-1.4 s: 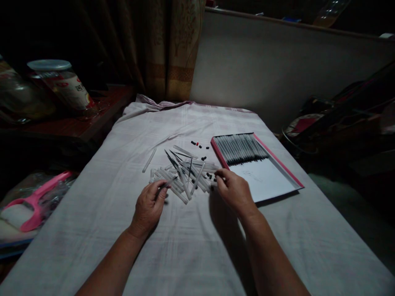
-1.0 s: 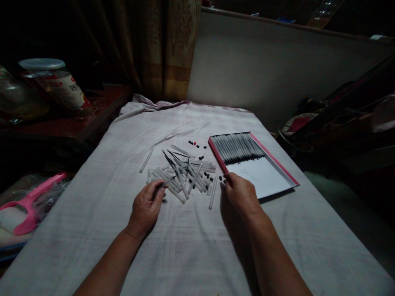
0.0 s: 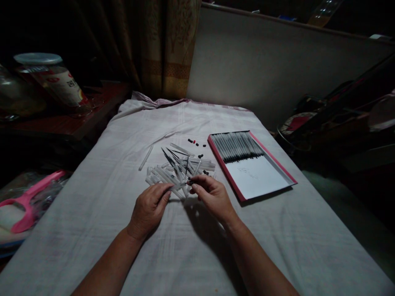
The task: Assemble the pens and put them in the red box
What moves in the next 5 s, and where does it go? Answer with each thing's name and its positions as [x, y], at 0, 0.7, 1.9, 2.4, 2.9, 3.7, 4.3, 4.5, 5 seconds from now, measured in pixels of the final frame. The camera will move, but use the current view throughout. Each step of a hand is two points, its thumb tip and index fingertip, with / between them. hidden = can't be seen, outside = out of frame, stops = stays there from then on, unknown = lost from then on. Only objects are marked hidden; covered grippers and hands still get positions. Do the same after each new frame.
translucent pen barrel: [178, 187] [182, 191] [185, 195] [184, 195] [185, 194] [186, 196] [190, 186] [190, 187] [187, 190]
small black end plug: [190, 182] [191, 189] [194, 193] [195, 192] hidden hidden hidden hidden hidden
clear pen cap: hidden hidden hidden hidden hidden [150, 183] [152, 180] [153, 182] [164, 190]
left hand: [170, 193]/[174, 187] [173, 196]/[177, 191] [176, 199]/[180, 193] [176, 199]/[180, 194] [176, 199]/[180, 194] [178, 202]/[182, 195] [148, 185]/[151, 178] [149, 185]/[151, 180] [164, 194]/[166, 189]
right hand: [193, 185]/[190, 182] [192, 190]/[191, 198] [196, 197]/[192, 193] [196, 197]/[192, 193] [196, 197]/[192, 196] [194, 196]/[190, 199] [207, 188]/[205, 194] stops

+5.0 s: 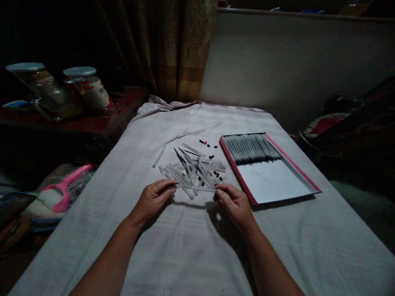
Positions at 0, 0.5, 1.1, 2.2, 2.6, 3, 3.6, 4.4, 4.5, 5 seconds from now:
translucent pen barrel: [196, 188] [198, 190] [198, 191] [205, 177] [236, 148] [233, 149] hidden hidden hidden hidden
translucent pen barrel: hidden hidden hidden hidden hidden hidden hidden [186, 182] [180, 176] [177, 171]
black ink refill: hidden hidden hidden hidden hidden [196, 166] [196, 166] [196, 166] [196, 166] [204, 156]
clear pen cap: [175, 186] [176, 190] [177, 191] [191, 175] hidden hidden hidden hidden hidden hidden
left hand: [174, 190]/[177, 185] [177, 193]/[178, 190] [177, 193]/[178, 191] [185, 195]/[185, 182] [184, 188]/[184, 183] [180, 184]/[180, 181] [182, 186]/[182, 183] [178, 188]/[180, 181] [174, 185]/[176, 179] [167, 181]/[170, 176]
right hand: [216, 190]/[213, 193] [217, 192]/[213, 192] [217, 192]/[214, 194] [223, 180]/[218, 181] [239, 146]/[238, 149] [235, 149]/[232, 152] [211, 165]/[210, 160] [193, 174]/[188, 176] [199, 168]/[193, 168] [207, 159]/[204, 159]

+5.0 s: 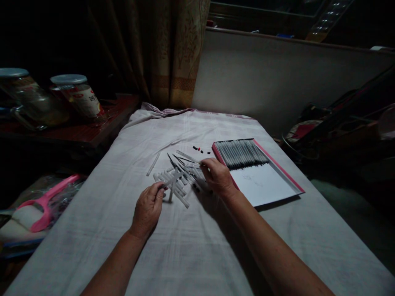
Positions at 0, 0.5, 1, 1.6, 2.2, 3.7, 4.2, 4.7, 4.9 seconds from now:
translucent pen barrel: [172, 179] [176, 182] [177, 187] [180, 190] [184, 194] [188, 198] [191, 202] [186, 202] [192, 198]
black ink refill: [199, 163] [204, 166] [186, 181] hidden hidden hidden hidden hidden hidden
small black end plug: hidden hidden hidden [195, 186] [194, 190] [200, 198] [199, 202] hidden hidden
left hand: [162, 190]/[165, 185] [164, 192]/[167, 187] [168, 194]/[170, 188] [172, 196]/[176, 191] [175, 199]/[178, 193] [178, 202]/[181, 199] [180, 206]/[184, 200] [170, 202]/[172, 194] [163, 194]/[162, 188]
right hand: [202, 166]/[198, 166] [207, 164]/[206, 164] [187, 181]/[181, 175] [197, 191]/[195, 191] [197, 194]/[191, 193] [200, 201]/[196, 199] [201, 200]/[203, 213] [204, 204]/[200, 206] [208, 200]/[205, 201]

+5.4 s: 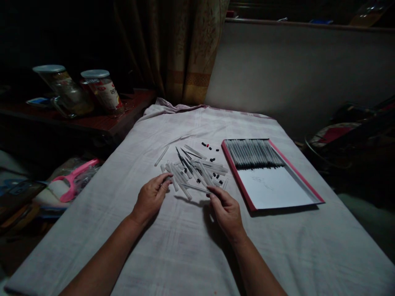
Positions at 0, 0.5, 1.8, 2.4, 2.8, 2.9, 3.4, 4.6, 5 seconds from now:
translucent pen barrel: [195, 187] [191, 189] [186, 190] [186, 188] [245, 156] [242, 155] [234, 152] hidden hidden
translucent pen barrel: hidden hidden hidden hidden hidden hidden hidden [179, 177] [172, 170]
left hand: [169, 180]/[171, 176] [172, 178]/[171, 180] [179, 185]/[177, 185] [178, 183]/[179, 180] [173, 179]/[177, 175] [173, 179]/[176, 176] [171, 177]/[174, 174] [173, 186]/[175, 183] [168, 181]/[168, 176]
right hand: [211, 195]/[207, 190] [209, 196]/[202, 192] [197, 198]/[190, 196] [198, 195]/[191, 194] [247, 153]/[247, 155] [245, 152]/[245, 154] [234, 149]/[233, 150] [185, 162]/[186, 166] [191, 154]/[189, 148]

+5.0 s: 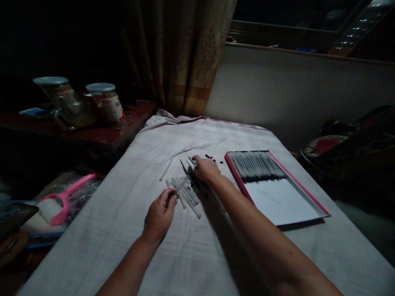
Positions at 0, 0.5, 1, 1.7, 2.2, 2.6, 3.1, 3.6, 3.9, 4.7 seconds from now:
translucent pen barrel: [180, 186] [182, 190] [185, 193] [180, 187] [189, 194] [193, 197] [198, 202] [198, 202] [201, 206] [203, 210]
black ink refill: [193, 162] [216, 181] [206, 186] hidden hidden hidden hidden hidden hidden hidden
small black end plug: hidden hidden hidden hidden [209, 193] [211, 194] [212, 196] [210, 199] [213, 206] [214, 211]
left hand: [176, 198]/[175, 192] [176, 199]/[178, 192] [179, 200]/[182, 195] [174, 196]/[175, 190] [179, 201]/[182, 196] [183, 204]/[186, 199] [186, 208]/[190, 203] [186, 209]/[191, 203] [187, 211]/[192, 205] [191, 213]/[196, 208]
right hand: [197, 167]/[194, 161] [225, 177]/[217, 178] [210, 182]/[202, 184] [194, 185]/[194, 185] [211, 195]/[209, 195] [213, 198]/[210, 192] [218, 200]/[214, 198] [211, 202]/[208, 201] [212, 206]/[210, 210] [217, 214]/[212, 210]

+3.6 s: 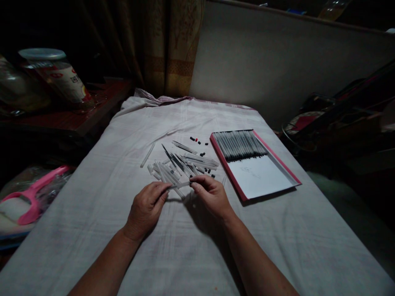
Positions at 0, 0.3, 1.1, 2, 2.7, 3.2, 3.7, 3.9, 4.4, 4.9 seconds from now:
translucent pen barrel: [179, 185] [182, 189] [185, 191] [205, 192] [211, 191] [217, 189] [212, 192] [210, 196] [207, 194] [207, 193]
small black end plug: [191, 180] [194, 187] [195, 191] [216, 191] hidden hidden hidden hidden hidden hidden
clear pen cap: hidden hidden hidden hidden hidden [192, 195] [182, 188] [189, 195] [186, 194] [185, 197]
left hand: [167, 193]/[172, 186] [168, 194]/[174, 188] [172, 196]/[178, 191] [193, 197]/[199, 190] [189, 196]/[189, 192] [189, 193]/[189, 193] [190, 189]/[185, 185] [197, 198]/[191, 191] [195, 197]/[191, 190] [196, 201]/[192, 193]
right hand: [191, 184]/[189, 183] [193, 187]/[192, 191] [199, 194]/[194, 191] [218, 193]/[213, 201] [234, 186]/[224, 185] [243, 183]/[230, 183] [238, 185]/[226, 185] [234, 186]/[222, 186] [232, 184]/[220, 186] [230, 187]/[218, 184]

